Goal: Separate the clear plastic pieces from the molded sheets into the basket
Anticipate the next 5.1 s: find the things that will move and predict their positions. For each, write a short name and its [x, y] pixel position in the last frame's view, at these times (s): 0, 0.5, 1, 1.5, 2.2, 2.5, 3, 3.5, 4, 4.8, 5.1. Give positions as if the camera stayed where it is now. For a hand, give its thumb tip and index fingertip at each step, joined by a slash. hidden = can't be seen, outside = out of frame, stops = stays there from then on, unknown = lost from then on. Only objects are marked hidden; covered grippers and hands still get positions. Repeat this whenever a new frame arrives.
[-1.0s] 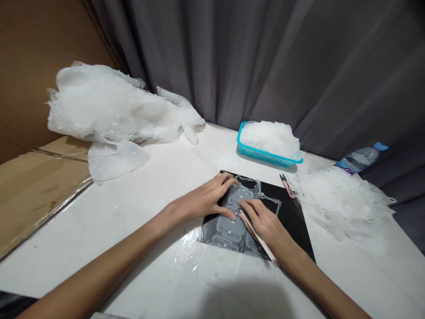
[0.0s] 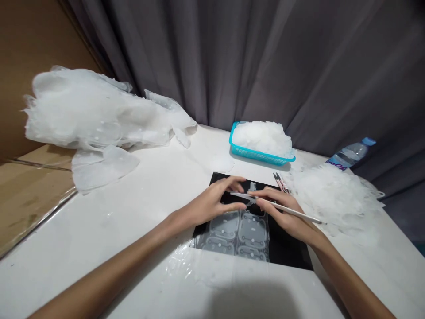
white craft knife: [287, 209] [252, 232] [273, 226] [283, 216] [288, 202] [279, 213] [286, 189] [270, 236] [267, 236] [267, 258] [272, 254]
clear molded plastic sheet: [237, 232] [228, 228] [235, 230] [242, 230] [242, 228] [243, 226] [248, 222] [246, 226] [245, 228] [243, 222] [245, 222]
clear plastic lid piece: [242, 196] [235, 185] [235, 190] [236, 205] [225, 167] [224, 161] stops
left hand: [245, 206]/[245, 184] [243, 191]/[237, 186] [242, 198]/[239, 190] [243, 218]/[232, 210] [228, 171]/[222, 170] [223, 182]/[218, 167] [236, 223]/[233, 210] [235, 227]/[242, 203] [236, 235]/[242, 203] [235, 226]/[228, 196] [238, 220]/[222, 221]
right hand: [259, 197]/[250, 193] [239, 206]/[241, 205] [246, 204]/[243, 205] [267, 194]/[268, 201] [276, 186]/[274, 186] [265, 197]/[266, 198] [280, 175]/[276, 177] [249, 230]/[245, 230] [246, 228]/[242, 228] [242, 229]/[232, 217] [244, 223]/[236, 213]

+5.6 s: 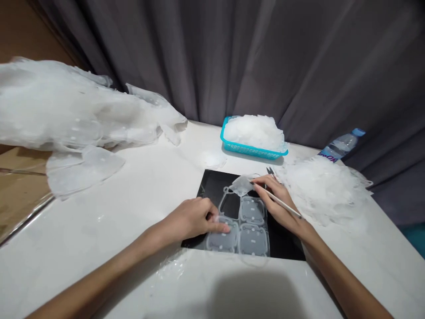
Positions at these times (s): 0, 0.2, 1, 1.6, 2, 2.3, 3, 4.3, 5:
white craft knife: [278, 200] [279, 202] [238, 221] [264, 206] [238, 248] [243, 229] [236, 219] [252, 245] [233, 250]
clear molded plastic sheet: [241, 224] [241, 222] [234, 223] [255, 221] [245, 208] [246, 217] [245, 222] [246, 214] [233, 215]
clear plastic lid piece: [241, 186] [240, 190] [237, 187] [224, 192] [223, 193] [219, 196] [220, 197] [219, 160] [224, 158]
left hand: [231, 227]/[207, 223] [239, 201]/[234, 185] [241, 196]/[224, 196] [221, 197]/[208, 193] [224, 198]/[220, 193] [221, 199]/[215, 194] [231, 200]/[223, 193] [228, 155]/[223, 137] [233, 165]/[231, 155]
right hand: [260, 182]/[254, 182] [254, 193]/[246, 189] [231, 200]/[237, 210] [262, 194]/[262, 200] [230, 224]/[234, 232] [235, 211]/[239, 202] [236, 203]/[233, 205] [230, 229]/[224, 211] [230, 222]/[228, 212]

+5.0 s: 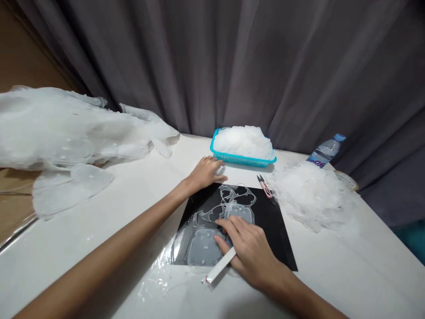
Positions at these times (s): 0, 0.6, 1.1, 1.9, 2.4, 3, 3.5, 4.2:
white craft knife: [222, 264] [255, 225] [287, 236] [272, 243] [275, 253] [285, 215] [289, 243] [269, 260]
clear molded plastic sheet: [222, 227] [228, 232] [234, 232] [234, 229] [235, 227] [233, 234] [228, 232] [229, 231]
clear plastic lid piece: [239, 214] [240, 217] [243, 218] [243, 215] [243, 215] [245, 202] [244, 205] [237, 206]
left hand: [226, 175]/[224, 165] [201, 158]/[201, 156] [246, 253]/[247, 215] [243, 241]/[244, 209] [243, 241]/[244, 211] [242, 238]/[238, 187] [243, 205]/[232, 204] [239, 208]/[231, 207]
right hand: [219, 234]/[218, 224] [252, 202]/[245, 207] [254, 230]/[254, 231] [247, 233]/[245, 236] [251, 234]/[244, 235] [264, 192]/[259, 193] [263, 208]/[255, 206] [246, 218]/[247, 228]

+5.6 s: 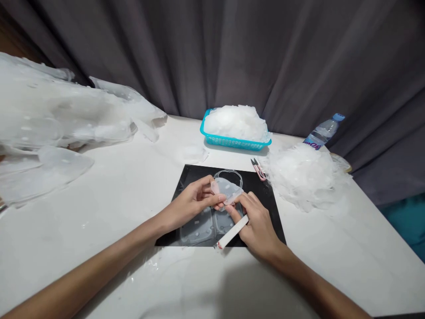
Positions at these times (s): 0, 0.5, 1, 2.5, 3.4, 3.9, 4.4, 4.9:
white craft knife: [233, 231] [245, 222] [234, 233] [247, 215] [243, 222] [244, 225] [246, 201] [277, 212]
clear molded plastic sheet: [213, 218] [225, 210] [222, 213] [225, 209] [221, 214] [228, 206] [224, 206] [219, 202]
clear plastic lid piece: [226, 191] [213, 192] [210, 202] [200, 211] [192, 154] stops
left hand: [230, 198]/[219, 199] [211, 203]/[204, 202] [223, 205]/[215, 194] [209, 220]/[203, 213] [195, 159]/[192, 144] [236, 239]/[228, 211] [213, 237]/[226, 198] [204, 219]/[215, 189]
right hand: [229, 206]/[231, 213] [244, 202]/[242, 204] [225, 213]/[231, 211] [242, 195]/[243, 195] [245, 208]/[248, 210] [239, 213]/[241, 212] [241, 189]/[240, 188] [257, 191]/[244, 192]

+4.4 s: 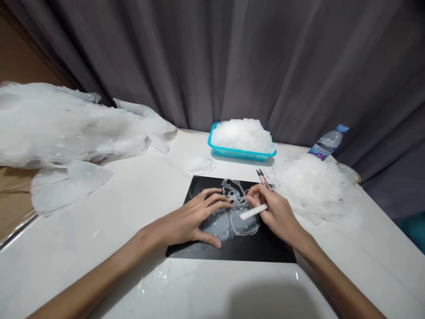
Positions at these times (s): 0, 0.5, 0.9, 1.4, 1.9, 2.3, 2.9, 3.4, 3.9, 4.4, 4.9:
white craft knife: [254, 212] [285, 223] [262, 239] [264, 237] [261, 246] [263, 250] [254, 245] [275, 235] [278, 235] [274, 239] [275, 249]
clear molded plastic sheet: [232, 216] [227, 212] [224, 212] [229, 210] [225, 214] [226, 215] [223, 217] [226, 214] [229, 210] stops
left hand: [222, 248]/[234, 208] [213, 229]/[223, 199] [221, 230]/[218, 208] [223, 234]/[231, 222] [224, 230]/[233, 224] [224, 235]/[235, 224] [225, 233]/[231, 217] [218, 229]/[233, 231] [228, 253]/[237, 245] [231, 255]/[241, 241] [231, 254]/[239, 246]
right hand: [248, 200]/[247, 198] [265, 201]/[251, 203] [234, 223]/[234, 226] [236, 230]/[234, 231] [234, 232]/[231, 236] [236, 233]/[234, 236] [231, 224]/[228, 229] [244, 232]/[244, 231] [247, 237]/[248, 239] [246, 239]/[242, 241] [248, 241]/[239, 243]

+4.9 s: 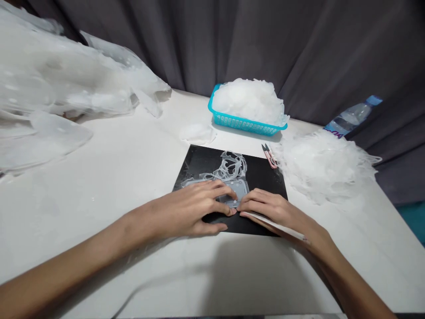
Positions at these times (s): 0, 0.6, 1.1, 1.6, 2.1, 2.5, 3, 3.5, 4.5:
white craft knife: [275, 225] [277, 236] [283, 203] [290, 207] [329, 212] [236, 223] [252, 206] [271, 187] [235, 219]
clear molded plastic sheet: [227, 184] [227, 184] [232, 180] [234, 177] [232, 176] [231, 176] [231, 175] [232, 181] [228, 185]
left hand: [226, 227]/[235, 220] [225, 230]/[233, 219] [223, 229]/[235, 213] [233, 208]/[211, 209] [242, 187]/[235, 192] [240, 181]/[236, 187] [240, 187]/[244, 186] [240, 183]/[231, 192] [230, 179]/[224, 186]
right hand: [246, 215]/[236, 217] [243, 214]/[235, 214] [255, 182]/[244, 173] [254, 194]/[244, 192] [292, 177]/[264, 167] [228, 198]/[231, 193] [250, 183]/[248, 178] [270, 175]/[267, 178] [236, 196]/[236, 204]

